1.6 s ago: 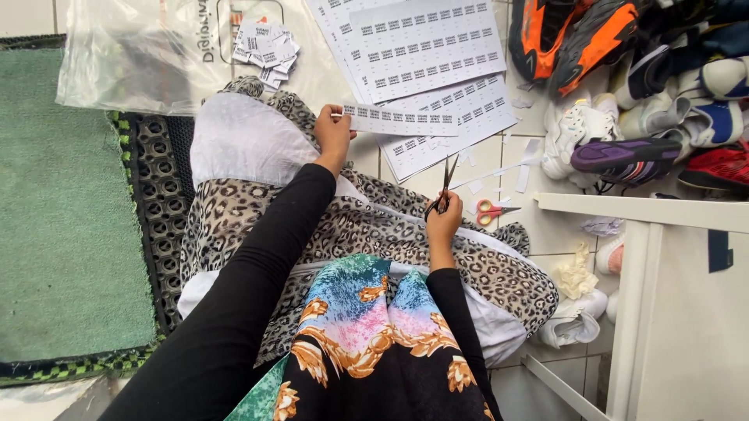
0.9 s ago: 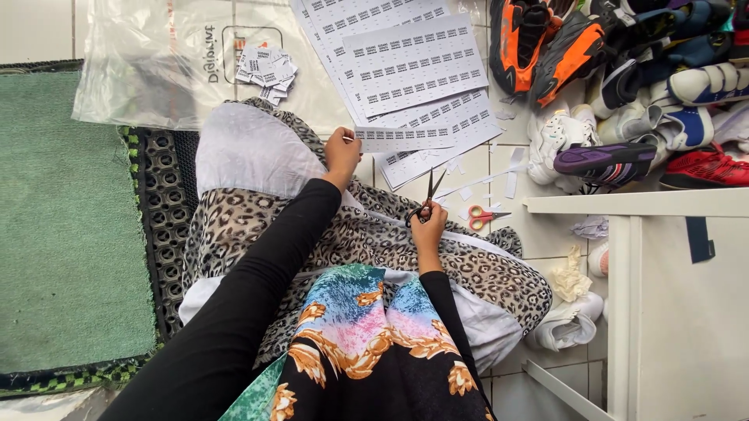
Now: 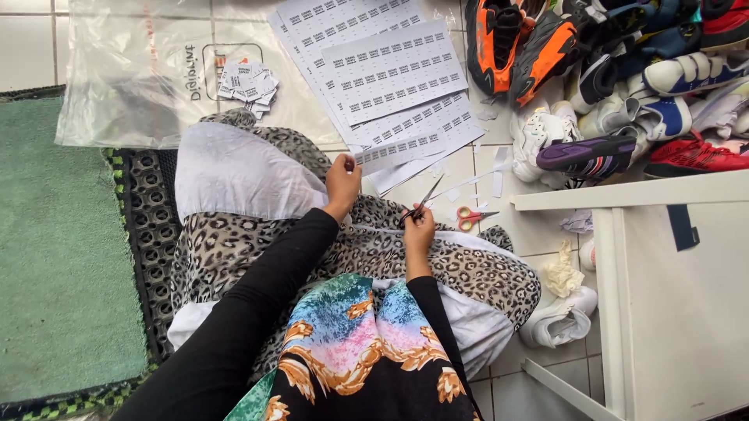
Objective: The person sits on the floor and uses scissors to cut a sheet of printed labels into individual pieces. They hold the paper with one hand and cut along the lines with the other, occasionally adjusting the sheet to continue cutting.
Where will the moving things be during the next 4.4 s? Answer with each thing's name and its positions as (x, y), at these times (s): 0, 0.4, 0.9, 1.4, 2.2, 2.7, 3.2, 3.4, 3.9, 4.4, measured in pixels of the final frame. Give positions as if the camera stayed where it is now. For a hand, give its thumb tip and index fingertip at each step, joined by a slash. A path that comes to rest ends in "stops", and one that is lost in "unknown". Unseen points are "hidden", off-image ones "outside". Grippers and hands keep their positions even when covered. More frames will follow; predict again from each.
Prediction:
black-handled scissors: (420, 207) (409, 202) (414, 199) (403, 202) (388, 211) (390, 205) stops
strip of printed labels: (399, 152) (402, 151) (404, 151) (408, 149) (418, 163) (421, 173) (423, 178) stops
left hand: (358, 167)/(356, 165) (357, 165)/(355, 161) (358, 166)/(356, 162) (364, 164)/(362, 157) (377, 168)/(377, 162) (381, 178)/(380, 170) (386, 183)/(380, 173) stops
right hand: (404, 211)/(415, 205) (391, 208)/(405, 204) (399, 211)/(408, 203) (384, 209)/(398, 202) (371, 216)/(381, 218) (378, 212)/(381, 205) (380, 210)/(379, 204) stops

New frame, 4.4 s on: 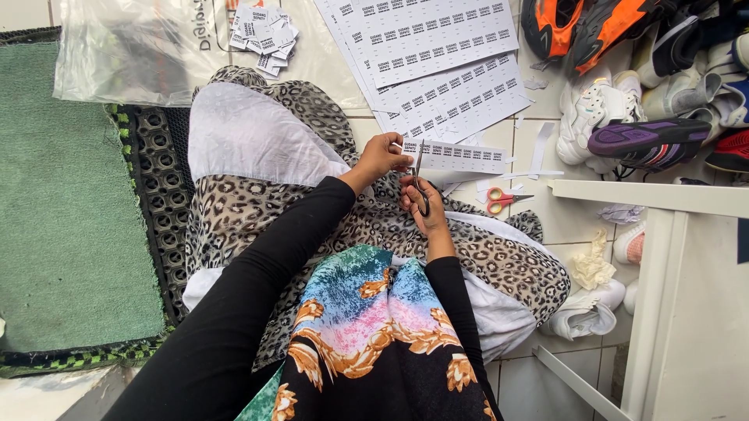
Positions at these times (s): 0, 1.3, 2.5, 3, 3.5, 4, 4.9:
left hand: (411, 159)/(406, 147) (411, 159)/(406, 148) (411, 162)/(406, 149) (410, 153)/(405, 151) (410, 155)/(405, 156) (413, 158)/(405, 159) (412, 162)/(405, 162)

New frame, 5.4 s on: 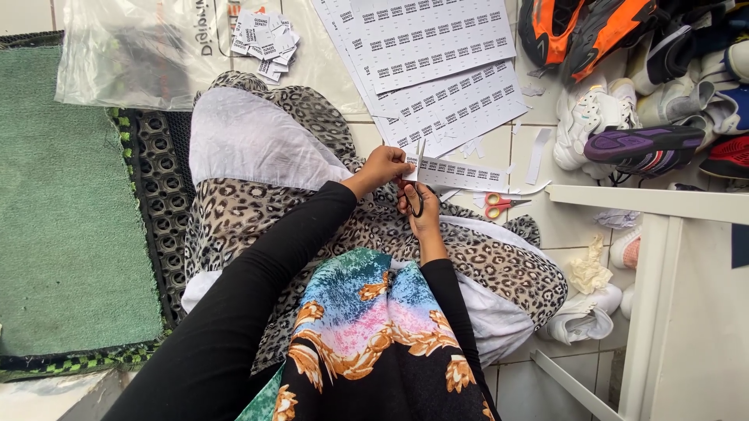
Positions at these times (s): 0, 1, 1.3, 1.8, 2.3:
small single label piece: (411, 170) (410, 169) (403, 153) (402, 143) (305, 48)
left hand: (412, 169)/(405, 169) (411, 165)/(405, 165) (403, 150)/(403, 152) (398, 147)/(401, 139) (309, 57)/(284, 57)

